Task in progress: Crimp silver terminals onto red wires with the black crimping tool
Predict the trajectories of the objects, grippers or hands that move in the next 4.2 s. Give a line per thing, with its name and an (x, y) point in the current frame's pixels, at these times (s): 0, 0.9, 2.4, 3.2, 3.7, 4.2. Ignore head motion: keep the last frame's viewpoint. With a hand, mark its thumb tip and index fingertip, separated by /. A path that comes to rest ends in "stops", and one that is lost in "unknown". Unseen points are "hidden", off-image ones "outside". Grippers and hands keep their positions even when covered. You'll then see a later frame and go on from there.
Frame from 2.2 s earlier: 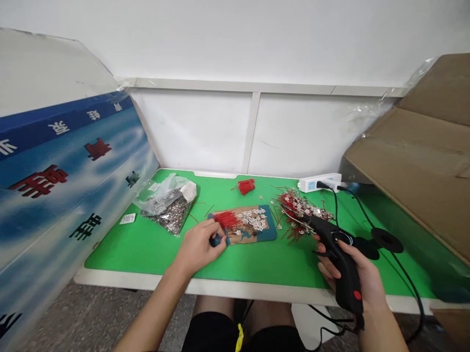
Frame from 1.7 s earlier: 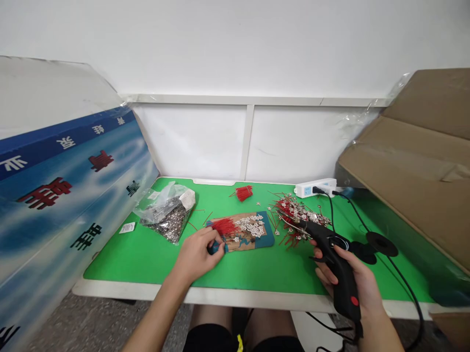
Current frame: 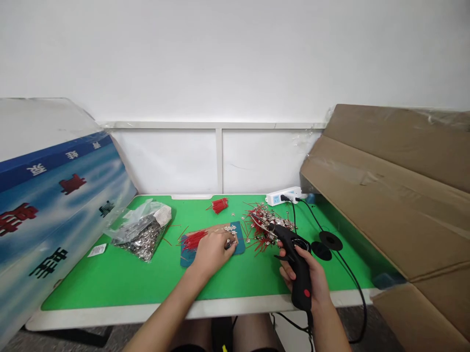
left hand: (234, 243)/(234, 245) (230, 231)/(227, 234) (206, 254)/(209, 252) (210, 253)/(210, 252) (200, 244)/(201, 242) (197, 242)/(197, 243)

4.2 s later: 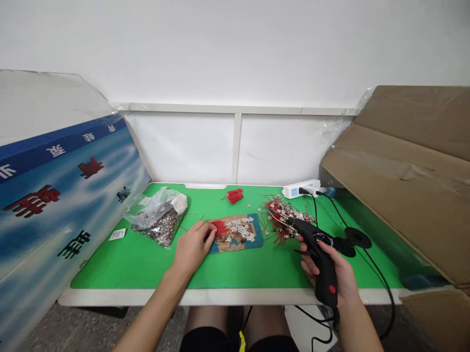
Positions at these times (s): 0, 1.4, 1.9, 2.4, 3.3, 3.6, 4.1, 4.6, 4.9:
black crimping tool: (319, 253) (283, 253) stops
red wire with silver terminal: (218, 231) (221, 241) (223, 242) (217, 238) (220, 241) (222, 244) (225, 244) stops
left hand: (214, 230)/(214, 232) (215, 242)/(212, 242) (215, 241)/(215, 243) (211, 235)/(212, 232) (211, 239)/(211, 242) (213, 241)/(213, 243) (217, 245)/(217, 246) stops
right hand: (317, 241)/(301, 238) (273, 247)/(263, 251) (275, 243)/(266, 249) (273, 247)/(267, 256) (272, 246)/(264, 252) stops

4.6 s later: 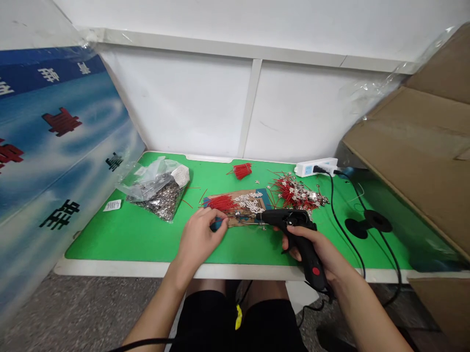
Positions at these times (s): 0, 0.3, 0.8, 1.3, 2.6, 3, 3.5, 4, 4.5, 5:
black crimping tool: (298, 234) (299, 233) (299, 233) (311, 233) (335, 233) (342, 235) stops
red wire with silver terminal: (233, 220) (233, 220) (233, 219) (233, 218) (236, 219) (273, 202) hidden hidden hidden hidden
left hand: (226, 220)/(226, 222) (226, 220)/(226, 222) (226, 220)/(226, 221) (226, 220)/(227, 221) (228, 222)/(229, 221) (267, 204)/(266, 202) (264, 213)/(264, 208) (278, 216)/(278, 210) (269, 214)/(267, 211) (273, 220)/(269, 219)
right hand: (286, 226)/(277, 231) (286, 225)/(276, 231) (286, 224)/(274, 229) (302, 221)/(288, 224) (334, 221)/(313, 218) (340, 221)/(320, 218) (339, 220)/(319, 219) (341, 220)/(324, 220) (342, 222)/(322, 220) (341, 222)/(319, 219)

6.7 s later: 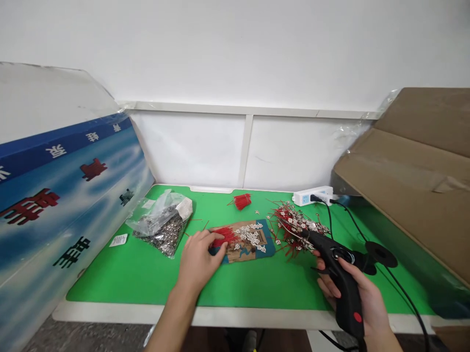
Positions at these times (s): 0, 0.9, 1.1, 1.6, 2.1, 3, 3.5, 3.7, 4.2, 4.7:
black crimping tool: (338, 268) (336, 268) (338, 269) (336, 268) (334, 271) (298, 262) stops
left hand: (225, 243)/(225, 240) (228, 248)/(229, 251) (228, 248)/(229, 247) (223, 243)/(223, 247) (226, 247)/(225, 249) (224, 256)/(224, 260) stops
right hand: (335, 258)/(317, 253) (334, 258)/(315, 252) (334, 258)/(316, 253) (334, 258)/(314, 252) (329, 259)/(312, 256) (287, 256)/(277, 262) (285, 257)/(278, 266) (285, 256)/(277, 263) stops

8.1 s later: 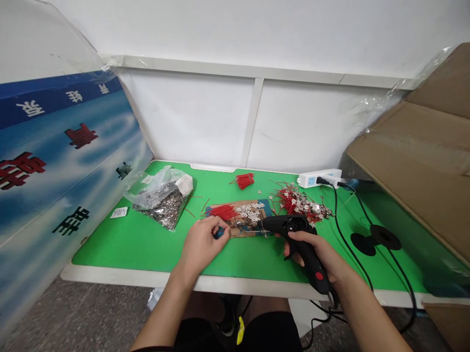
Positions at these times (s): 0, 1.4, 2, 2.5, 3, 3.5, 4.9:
black crimping tool: (300, 240) (332, 245) (337, 244) stops
red wire with silver terminal: (235, 229) (234, 227) (249, 241) (281, 224) hidden hidden hidden
left hand: (228, 229)/(226, 233) (227, 230)/(226, 233) (241, 240)/(239, 244) (279, 221)/(272, 229) (242, 216)/(243, 214) (247, 212)/(246, 215) (221, 227)/(218, 231)
right hand: (287, 231)/(276, 237) (328, 234)/(311, 233) (339, 232)/(320, 229) (343, 232)/(323, 230) (336, 231)/(319, 228) stops

